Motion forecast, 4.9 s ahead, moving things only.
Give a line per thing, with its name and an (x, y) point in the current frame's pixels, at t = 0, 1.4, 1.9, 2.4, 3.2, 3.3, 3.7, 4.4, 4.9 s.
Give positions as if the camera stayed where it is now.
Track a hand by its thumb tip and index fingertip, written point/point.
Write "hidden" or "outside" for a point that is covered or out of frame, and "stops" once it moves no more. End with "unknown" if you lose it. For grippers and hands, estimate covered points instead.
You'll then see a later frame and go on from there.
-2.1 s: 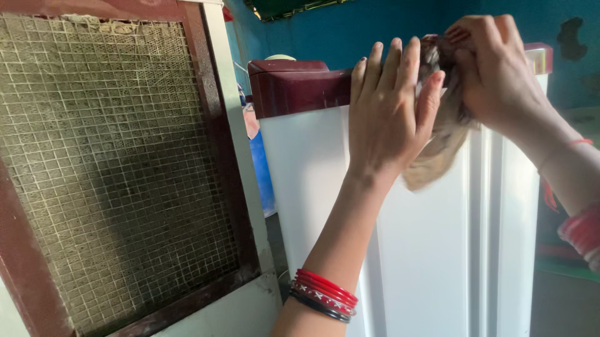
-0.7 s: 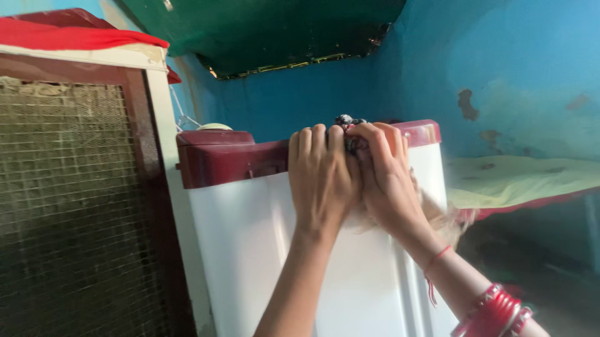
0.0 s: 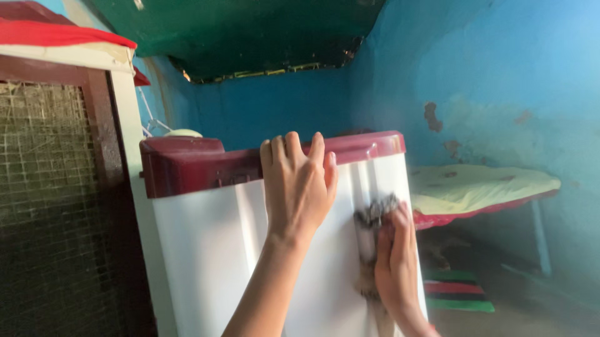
patterned grey-beige cleaning rag: (371, 239) (380, 219) (414, 306) (358, 221) (396, 298) (383, 241) outside (396, 231) outside
left hand: (331, 154)/(314, 139) (354, 139)/(340, 150) (370, 145)/(339, 142) (362, 151)/(339, 134) (364, 148)/(340, 127) (363, 149)/(338, 129) (363, 143)/(339, 123) (364, 146)/(343, 125) (367, 147)/(348, 123)
right hand: (386, 226)/(391, 206) (405, 172)/(404, 162) (427, 280)/(423, 265) (381, 170)/(390, 151) (416, 261)/(412, 237) (401, 200)/(401, 176) (425, 292)/(422, 275) (409, 194)/(410, 178) outside

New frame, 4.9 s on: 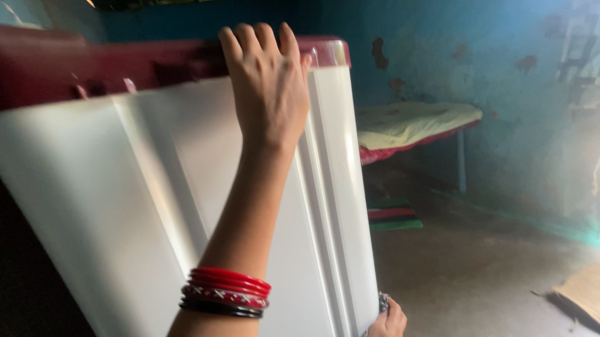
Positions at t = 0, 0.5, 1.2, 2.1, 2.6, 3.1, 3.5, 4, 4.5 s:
patterned grey-beige cleaning rag: (380, 309) (317, 103) (323, 182) (332, 247) (323, 179) (329, 226) (336, 227) (335, 258) hidden
left hand: (306, 53)/(281, 19) (298, 56)/(275, 25) (283, 61)/(280, 24) (283, 54)/(283, 12) unknown
right hand: (384, 306)/(386, 293) (331, 84)/(349, 52) (333, 188)/(325, 176) (339, 242)/(338, 227) (330, 179)/(324, 161) (328, 217)/(332, 201) (334, 229)/(335, 216) (333, 234)/(336, 220) unknown

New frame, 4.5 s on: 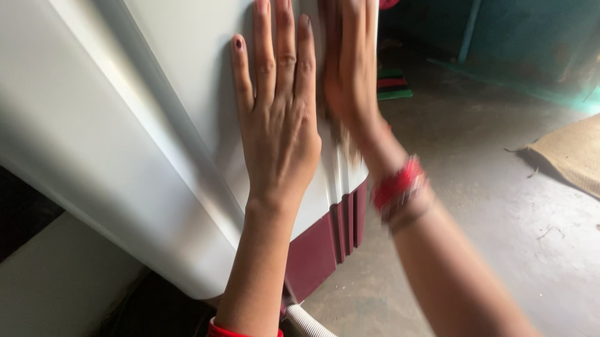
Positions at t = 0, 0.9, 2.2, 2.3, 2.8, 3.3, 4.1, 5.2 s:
patterned grey-beige cleaning rag: hidden hidden hidden (318, 39) (326, 68) (321, 15) (320, 20) (338, 52)
left hand: (291, 82)/(300, 13) (311, 80)/(299, 17) (338, 86)/(288, 5) (339, 91)/(287, 4) (340, 95)/(294, 10) (336, 96)/(291, 12) (337, 89)/(297, 5) (335, 90)/(313, 14)

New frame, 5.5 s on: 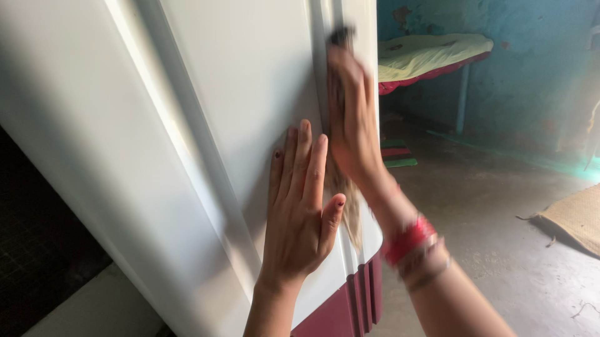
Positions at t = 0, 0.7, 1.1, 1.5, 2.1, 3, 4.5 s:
patterned grey-beige cleaning rag: (339, 140) (348, 169) (358, 192) (367, 233) (376, 263) (377, 196) (349, 232)
left hand: (339, 194)/(319, 135) (347, 195)/(323, 136) (341, 198)/(326, 148) (341, 202)/(332, 160) (339, 203)/(336, 168) (331, 206)/(335, 175) (322, 213)/(332, 180)
right hand: (334, 109)/(338, 77) (327, 152)/(339, 121) (387, 135)/(387, 117) (380, 203)/(384, 187) (389, 209)/(385, 201) (358, 213)/(360, 189) (346, 250)/(348, 224)

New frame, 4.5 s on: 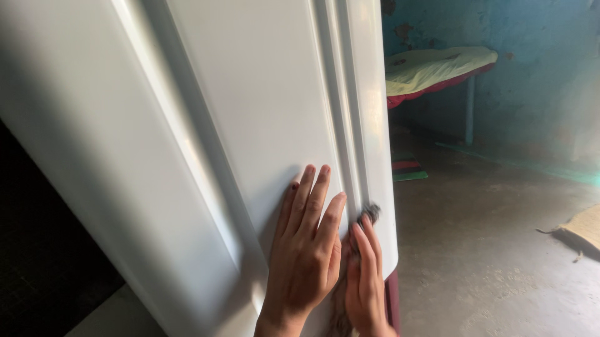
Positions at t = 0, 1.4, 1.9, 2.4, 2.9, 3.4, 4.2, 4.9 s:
patterned grey-beige cleaning rag: (358, 243) (261, 107) (286, 146) (291, 161) (271, 152) (263, 131) (256, 204) (260, 185)
left hand: (331, 226)/(340, 194) (300, 202)/(257, 144) (286, 91)/(276, 29) (288, 140)/(289, 94) (248, 87)/(251, 25) (262, 36)/outside (235, 183)/(243, 138) (240, 136)/(245, 96)
right hand: (356, 262)/(357, 236) (268, 143)/(259, 93) (323, 127)/(306, 92) (325, 137)/(302, 109) (290, 152)/(291, 92) (295, 147)/(297, 86) (301, 150)/(299, 81) (297, 153)/(300, 87)

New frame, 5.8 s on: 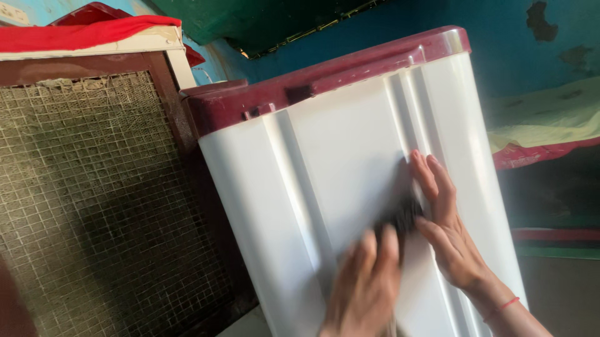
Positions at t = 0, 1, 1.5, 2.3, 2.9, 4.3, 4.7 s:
patterned grey-beige cleaning rag: (396, 239) outside (335, 199) (323, 204) outside outside outside
left hand: (387, 260)/(390, 227) (423, 326)/(429, 330) (326, 155)/(338, 128) (315, 163)/(323, 141) (408, 328)/(405, 325) outside outside
right hand: (414, 218)/(429, 158) (480, 193)/(451, 146) (483, 202)/(456, 154) (452, 220)/(438, 165) (448, 213)/(434, 162) (437, 223)/(423, 170) (433, 224)/(422, 174)

